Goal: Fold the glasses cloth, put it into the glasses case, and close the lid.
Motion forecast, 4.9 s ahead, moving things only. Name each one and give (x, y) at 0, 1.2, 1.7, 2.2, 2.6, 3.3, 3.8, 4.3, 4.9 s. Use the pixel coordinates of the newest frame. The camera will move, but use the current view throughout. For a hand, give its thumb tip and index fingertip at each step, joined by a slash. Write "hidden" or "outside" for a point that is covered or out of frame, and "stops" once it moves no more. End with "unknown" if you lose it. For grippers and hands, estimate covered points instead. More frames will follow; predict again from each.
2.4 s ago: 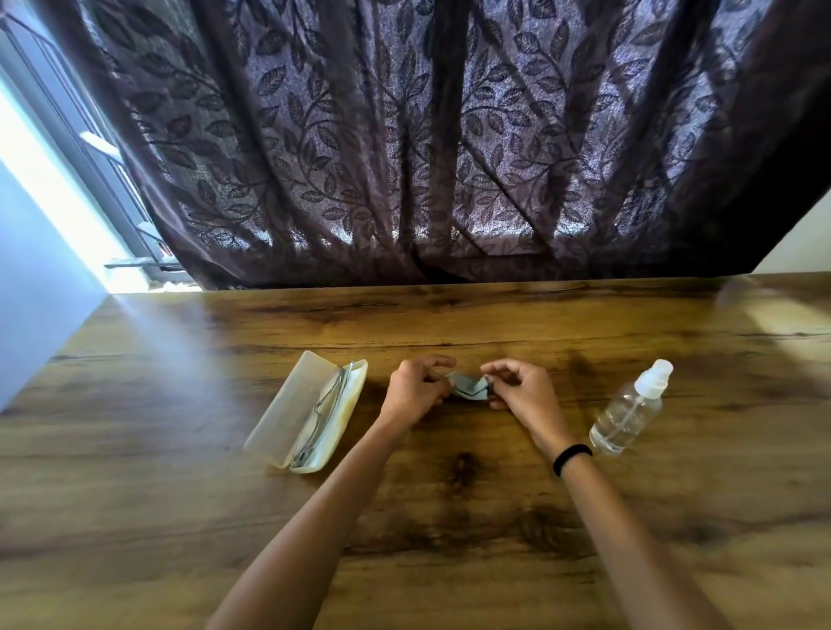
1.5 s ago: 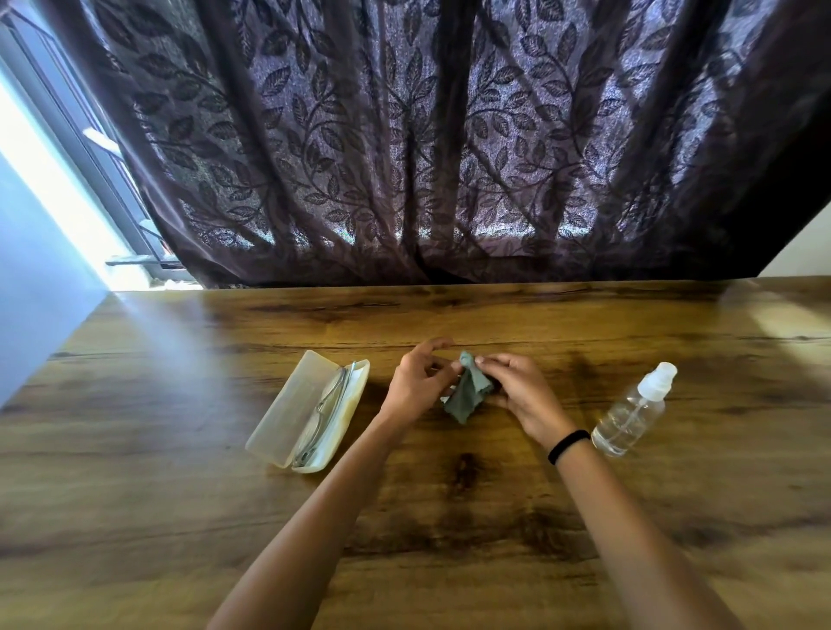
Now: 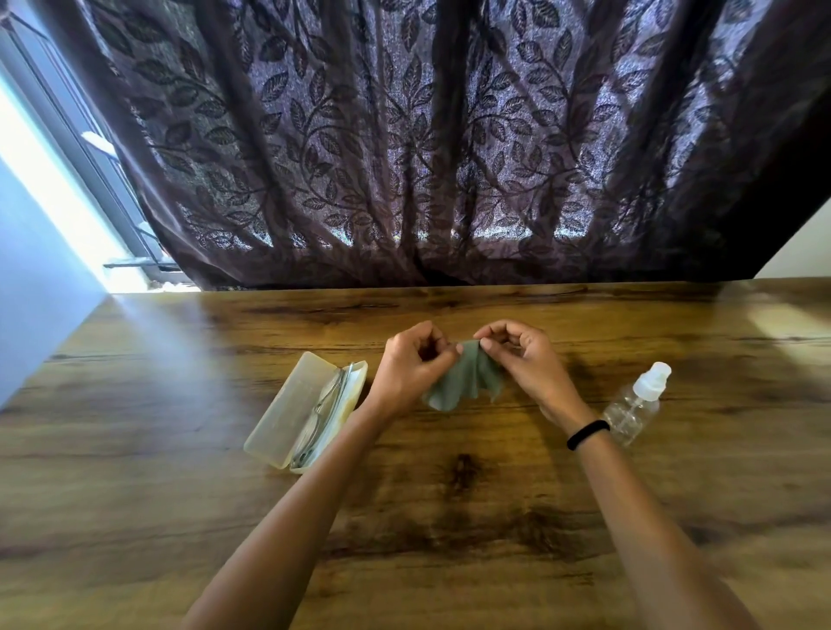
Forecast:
light blue-green glasses cloth: (466, 375) (468, 395) (463, 392) (460, 390) (459, 391) (290, 368) (308, 413) (327, 412) (325, 418)
left hand: (460, 350)/(448, 355) (433, 409)/(437, 400) (422, 385)/(419, 378) (427, 393)/(424, 367) (425, 387)/(423, 379) (258, 389)/(261, 381) (291, 429)/(298, 423) (311, 443)/(311, 421) (297, 403)/(280, 374)
right hand: (481, 340)/(475, 336) (503, 402)/(494, 399) (494, 374)/(493, 371) (489, 384)/(488, 367) (490, 384)/(498, 387) (331, 327)/(337, 312) (325, 371)/(329, 363) (358, 383)/(360, 375) (359, 380)/(361, 370)

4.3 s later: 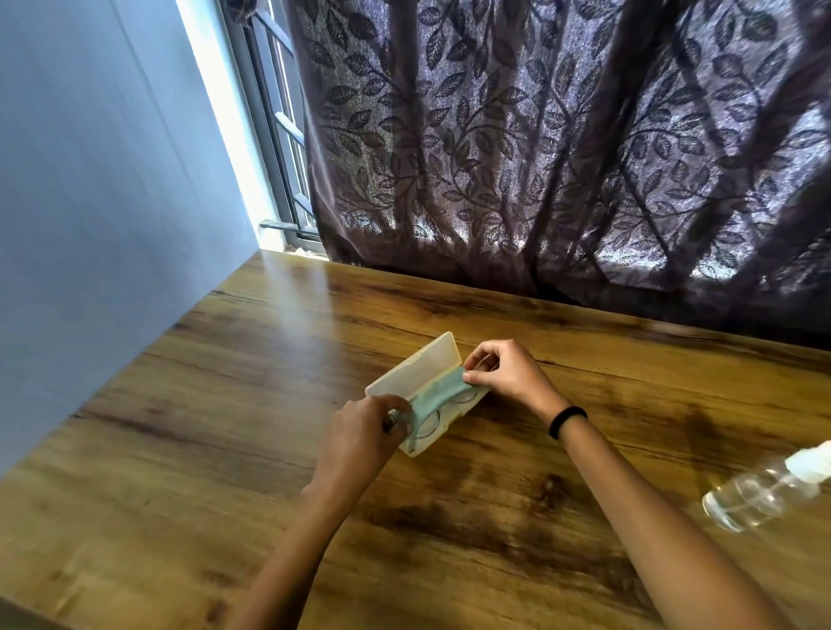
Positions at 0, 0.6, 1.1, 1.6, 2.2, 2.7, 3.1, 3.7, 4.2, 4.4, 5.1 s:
translucent plastic glasses case: (430, 394) (431, 393) (439, 395) (446, 404) (450, 414) (450, 418) (449, 420) (453, 392) stops
left hand: (411, 419)/(414, 400) (406, 379)/(393, 350) (408, 353)/(425, 356) (422, 369)/(439, 362) (449, 441)/(438, 391) (456, 443)/(440, 393) (460, 443)/(440, 399) (476, 402)/(436, 376) (478, 395)/(436, 364) (478, 391)/(437, 361) (710, 460)/(693, 404)
right hand: (459, 377)/(463, 369) (462, 374)/(465, 364) (463, 326)/(464, 322) (469, 351)/(474, 346) (494, 405)/(492, 385) (499, 406)/(491, 395) (499, 402)/(491, 391) (485, 363)/(474, 346) (485, 355)/(474, 337) (488, 356)/(477, 335) (716, 361)/(731, 333)

